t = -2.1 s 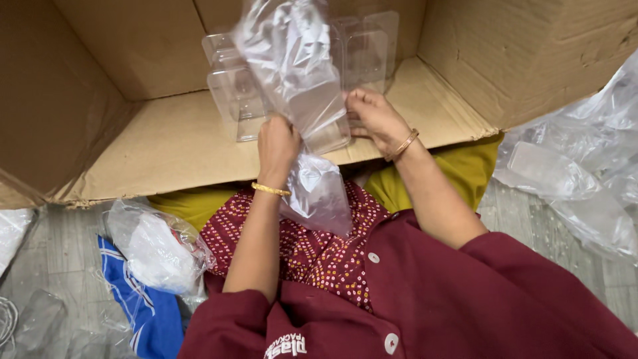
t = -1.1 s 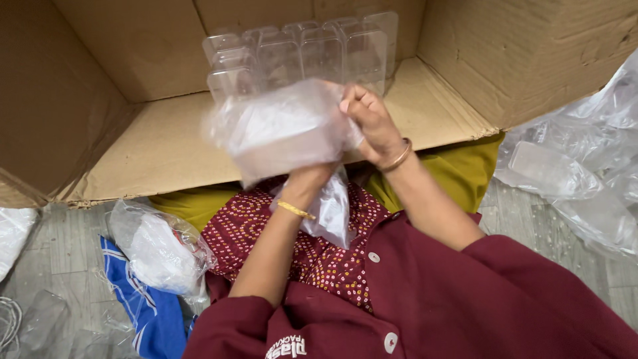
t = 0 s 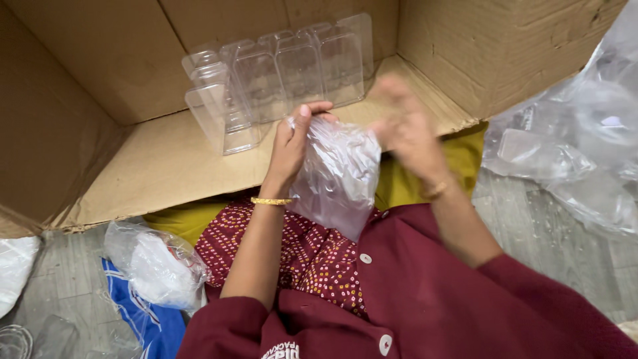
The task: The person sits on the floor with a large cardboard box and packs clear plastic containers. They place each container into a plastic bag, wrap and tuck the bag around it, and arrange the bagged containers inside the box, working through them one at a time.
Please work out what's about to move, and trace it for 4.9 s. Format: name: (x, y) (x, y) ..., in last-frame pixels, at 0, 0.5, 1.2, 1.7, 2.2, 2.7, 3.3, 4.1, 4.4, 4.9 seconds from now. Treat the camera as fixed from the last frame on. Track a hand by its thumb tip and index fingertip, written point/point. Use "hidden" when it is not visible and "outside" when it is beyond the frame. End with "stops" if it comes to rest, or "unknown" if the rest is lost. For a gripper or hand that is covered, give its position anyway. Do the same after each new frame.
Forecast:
clear plastic container: hidden hidden hidden hidden (294, 119) (293, 157) hidden hidden hidden hidden
clear plastic bag: (337, 172) (326, 167) (251, 137) (293, 132) (286, 92) (276, 160) hidden hidden hidden hidden
clear plastic container: (342, 69) (342, 69) (342, 69) (342, 69) (342, 69) (342, 69) (342, 69) (342, 69) (342, 69) (346, 88)
clear plastic bag: hidden hidden hidden hidden hidden hidden (317, 167) (326, 145) (336, 117) (350, 109)
clear plastic bag: (334, 197) (329, 200) (276, 190) (294, 184) (290, 189) (316, 200) (317, 185) (316, 176) (311, 165) (324, 170)
left hand: (306, 108)/(328, 106) (306, 125)/(312, 134) (199, 104)/(199, 109) (240, 93)/(247, 99) (268, 138)/(266, 139) (293, 133)/(292, 129) (308, 116)/(311, 101) (303, 107)/(312, 116) (315, 76)/(308, 86) (318, 62)/(317, 51)
right hand: (388, 130)/(397, 100) (342, 117)/(337, 119) (251, 77)/(233, 64) (291, 78)/(288, 81) (302, 118)/(298, 110) (312, 181)/(308, 110) (599, 121)/(605, 123) (344, 106)/(334, 107) (383, 58)/(379, 60) (376, 44)/(367, 38)

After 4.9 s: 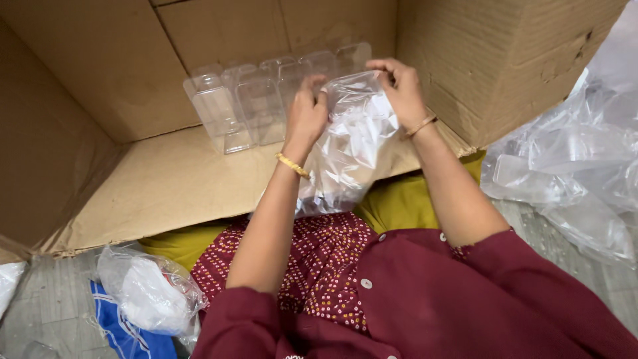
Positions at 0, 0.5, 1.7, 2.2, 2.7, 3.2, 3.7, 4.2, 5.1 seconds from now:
clear plastic container: (347, 114) (351, 129) hidden hidden hidden hidden hidden hidden hidden
clear plastic bag: (351, 135) (343, 108) hidden hidden hidden hidden hidden hidden hidden
clear plastic container: (296, 88) (296, 88) (296, 88) (296, 88) (296, 88) (296, 88) (327, 130) (288, 156) hidden
clear plastic bag: (324, 194) (317, 223) (321, 207) (326, 200) (330, 142) (334, 130) (322, 104) (263, 144) hidden
left hand: (321, 90)/(320, 79) (323, 140)/(326, 143) (334, 136)/(342, 116) (325, 135)/(330, 133) (290, 104)/(282, 106) (281, 92)/(282, 82) (303, 135)/(305, 141) (310, 137)/(318, 140) (272, 137)/(280, 133)
right hand: (377, 74)/(368, 68) (360, 129)/(355, 118) (502, 133)/(513, 119) (348, 142)/(344, 139) (345, 88)/(341, 84) (336, 84)/(328, 68) (338, 129)/(335, 125) (298, 169)/(300, 116) (451, 118)/(465, 98)

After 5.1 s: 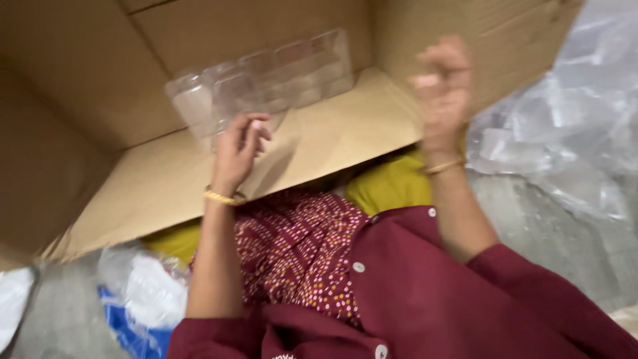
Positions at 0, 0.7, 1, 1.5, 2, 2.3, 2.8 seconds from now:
packet of white plastic bags: (148, 287) (166, 291) (191, 243) (197, 236) (213, 235) (216, 235) (222, 233)
left hand: (258, 125)/(266, 121) (162, 262)/(150, 260) (176, 215)/(169, 204) (132, 153)/(142, 147) (124, 165)/(145, 146) (125, 167)/(149, 145) (136, 141)/(161, 139)
right hand: (431, 89)/(443, 68) (293, 147)/(290, 139) (293, 147)/(288, 140) (300, 140)/(295, 136) (235, 156)/(225, 158) (225, 184)/(219, 185) (236, 156)/(238, 161)

